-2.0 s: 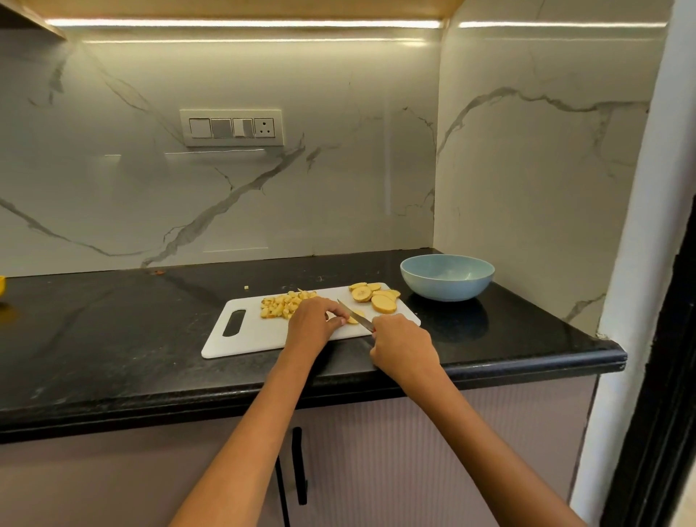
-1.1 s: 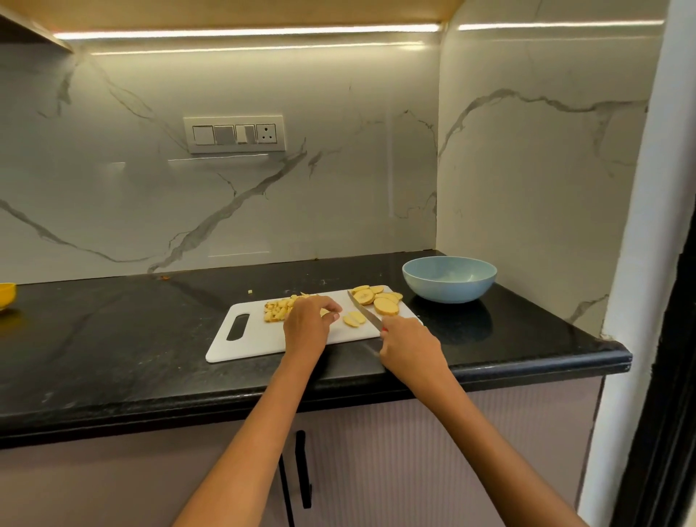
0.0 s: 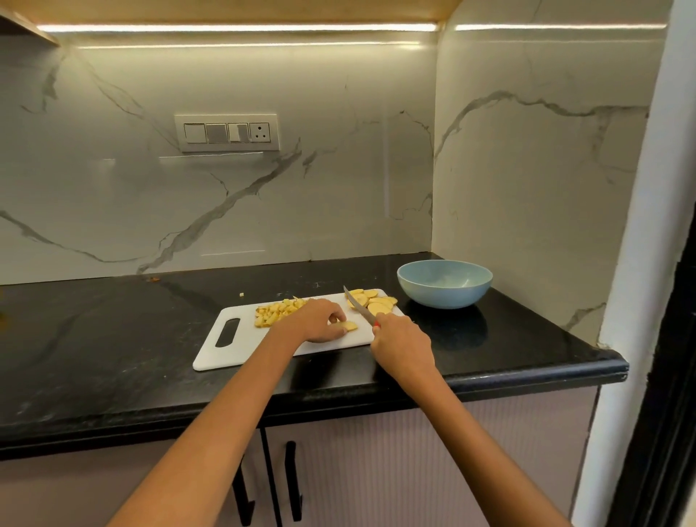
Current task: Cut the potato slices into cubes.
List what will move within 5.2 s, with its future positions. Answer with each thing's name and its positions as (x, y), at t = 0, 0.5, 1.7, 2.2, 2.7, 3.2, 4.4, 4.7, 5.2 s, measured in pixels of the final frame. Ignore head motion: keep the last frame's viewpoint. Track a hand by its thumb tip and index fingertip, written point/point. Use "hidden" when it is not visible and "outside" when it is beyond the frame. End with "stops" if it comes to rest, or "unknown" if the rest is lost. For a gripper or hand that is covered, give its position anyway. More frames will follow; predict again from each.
small knife with red handle: (368, 314) (360, 329) (352, 333) (353, 331) (345, 329) (357, 327) (339, 330) (348, 323) (346, 337)
potato slice: (347, 325) (343, 326) (344, 327) (341, 326) (341, 328) (334, 328) (337, 329) (333, 329) (330, 329)
left hand: (346, 326)/(345, 317) (334, 328)/(333, 312) (339, 323)/(340, 318) (334, 323)/(333, 317) (333, 323)/(335, 321) (322, 319)/(326, 315) (332, 325)/(334, 323) (328, 324)/(330, 322) (327, 326)/(327, 321)
right hand: (373, 329)/(373, 328) (365, 347)/(366, 339) (356, 353)/(355, 344) (357, 355)/(359, 341) (351, 346)/(349, 335) (360, 353)/(361, 341) (349, 354)/(346, 340) (354, 344)/(353, 334) (352, 354)/(354, 340)

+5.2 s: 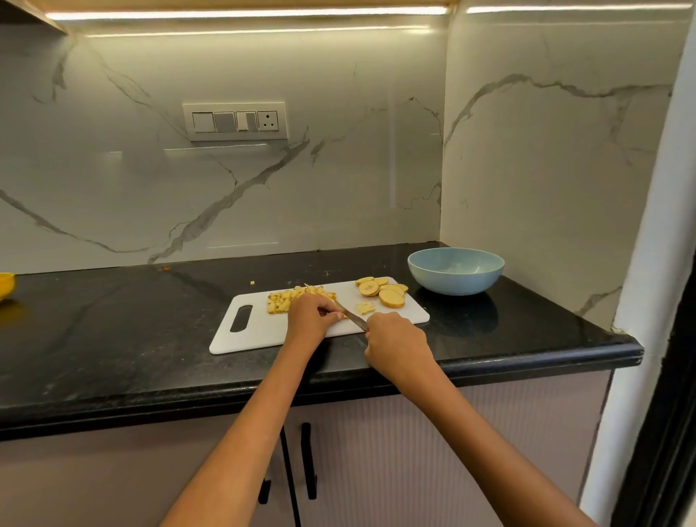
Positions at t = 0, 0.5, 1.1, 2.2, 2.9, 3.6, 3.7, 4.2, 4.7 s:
small knife with red handle: (360, 322) (350, 318) (387, 315) (364, 298) (358, 290) (377, 241) (378, 242) (384, 238) (384, 240)
left hand: (339, 312)/(339, 308) (340, 313)/(340, 310) (336, 301)/(337, 299) (327, 300)/(334, 298) (324, 275)/(326, 271) (326, 273)/(328, 270) (317, 266)/(319, 255) (374, 297)/(371, 270) (376, 291)/(371, 273)
right hand: (366, 338)/(367, 325) (359, 339)/(357, 328) (385, 332)/(391, 323) (370, 309)/(367, 306) (368, 299)/(363, 291) (382, 250)/(382, 237) (383, 249)/(382, 239) stops

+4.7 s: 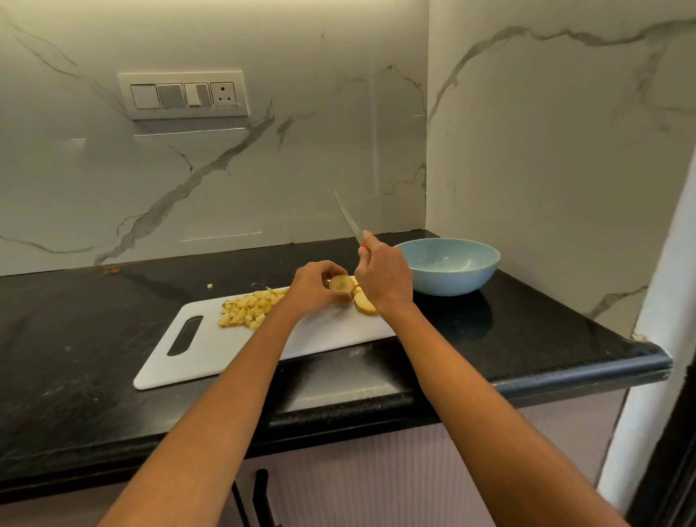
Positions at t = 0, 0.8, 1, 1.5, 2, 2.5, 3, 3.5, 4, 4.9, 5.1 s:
small knife with red handle: (358, 233) (365, 233) (366, 236) (352, 275) (345, 317) (341, 320) (339, 320) (340, 319) (335, 324) stops
potato slice: (341, 286) (338, 255) (338, 268) (326, 318) stops
left hand: (351, 294)/(346, 272) (339, 254)/(332, 246) (341, 269)/(328, 255) (332, 314)/(318, 292) (327, 316)/(315, 298) (329, 315)/(322, 312) (329, 316)/(324, 313) (321, 314)/(317, 307) (323, 313)/(320, 311) (313, 317)/(315, 311) (314, 314)/(316, 310)
right hand: (361, 241)/(362, 229) (370, 241)/(370, 231) (370, 244)/(371, 235) (362, 285)/(355, 272) (352, 332)/(354, 327) (346, 340)/(349, 325) (346, 342)/(347, 331) (345, 346)/(348, 334) (341, 347)/(339, 330) (342, 348)/(344, 335) (343, 349)/(342, 335)

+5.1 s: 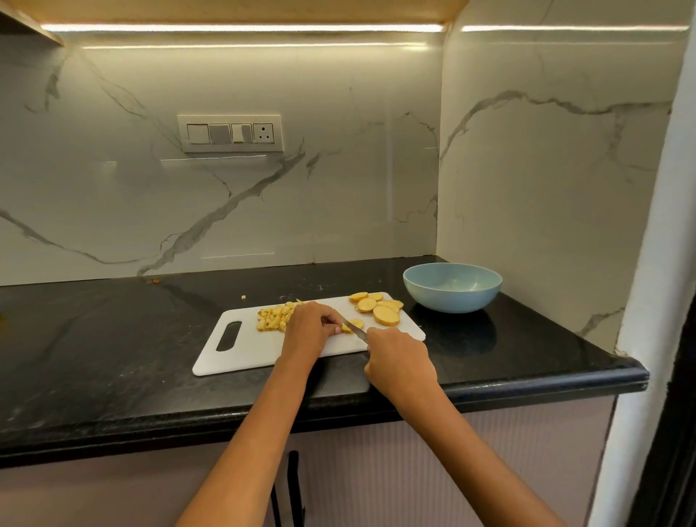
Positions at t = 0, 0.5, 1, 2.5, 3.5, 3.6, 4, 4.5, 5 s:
small knife with red handle: (360, 332) (359, 335) (374, 316) (359, 329) (362, 330) (360, 331) (354, 337) stops
potato slice: (350, 326) (352, 326) (352, 325) (342, 328) (339, 330) stops
left hand: (339, 323)/(340, 320) (339, 325)/(339, 321) (335, 325)/(345, 316) (339, 328)/(336, 313) (338, 331)/(332, 313) (333, 329)/(329, 314) (334, 327)/(332, 320) (334, 328)/(333, 323) (321, 323)/(322, 313)
right hand: (366, 351)/(365, 340) (365, 353)/(361, 340) (380, 334)/(380, 325) (362, 352)/(366, 338) (367, 354)/(369, 342) (365, 358)/(366, 344) (359, 360)/(360, 347) stops

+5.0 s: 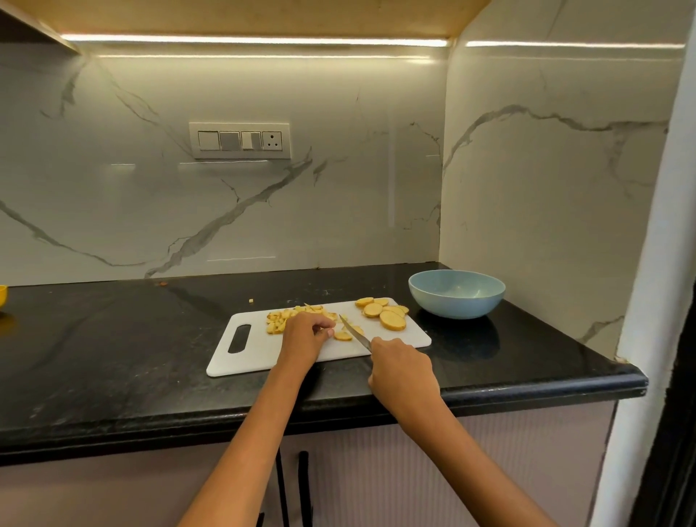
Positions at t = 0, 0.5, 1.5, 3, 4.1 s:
small knife with red handle: (362, 339) (354, 342) (368, 310) (367, 276) (383, 253)
left hand: (329, 327)/(331, 317) (339, 334)/(338, 329) (345, 320)/(349, 306) (334, 305)/(330, 305) (318, 284)/(314, 285)
right hand: (369, 362)/(368, 348) (362, 360)/(360, 348) (375, 321)/(373, 315) (373, 282)/(372, 272) (387, 263)/(387, 253)

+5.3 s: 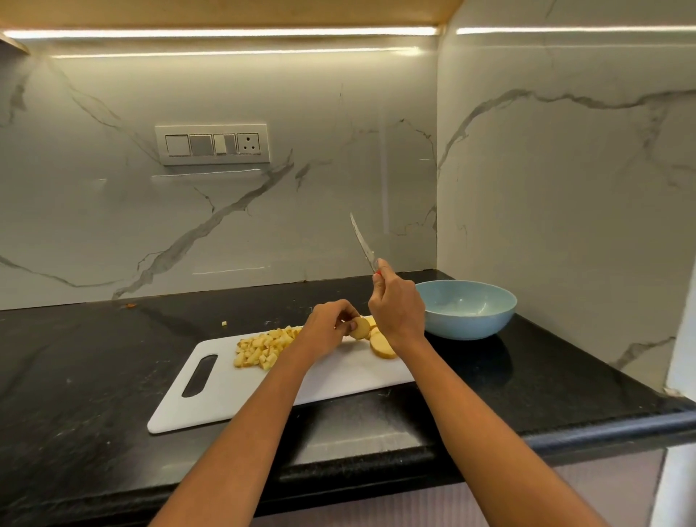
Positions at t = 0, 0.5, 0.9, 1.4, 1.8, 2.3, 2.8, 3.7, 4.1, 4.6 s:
small knife with red handle: (371, 258) (372, 264) (374, 264) (361, 320) (365, 359) (363, 365) (328, 324) (368, 304) (359, 326) (361, 365)
potato slice: (360, 327) (352, 310) (352, 332) (347, 369) (347, 364) (349, 364) (344, 362) (344, 362) (348, 363) (350, 362)
left hand: (350, 321)/(355, 312) (348, 305)/(346, 300) (348, 324)/(353, 317) (352, 365)/(352, 346) (347, 363)/(337, 345) (345, 363)/(342, 355) (316, 336)/(319, 328) (282, 333)/(293, 325) (352, 356)/(347, 347) (345, 359)/(341, 355)
right hand: (376, 270)/(381, 252) (377, 273)/(377, 264) (380, 276)/(379, 269) (374, 332)/(367, 316) (377, 376)/(375, 369) (368, 383)/(369, 371) (336, 334)/(337, 312) (374, 314)/(380, 296) (367, 339)/(364, 327) (370, 378)/(371, 374)

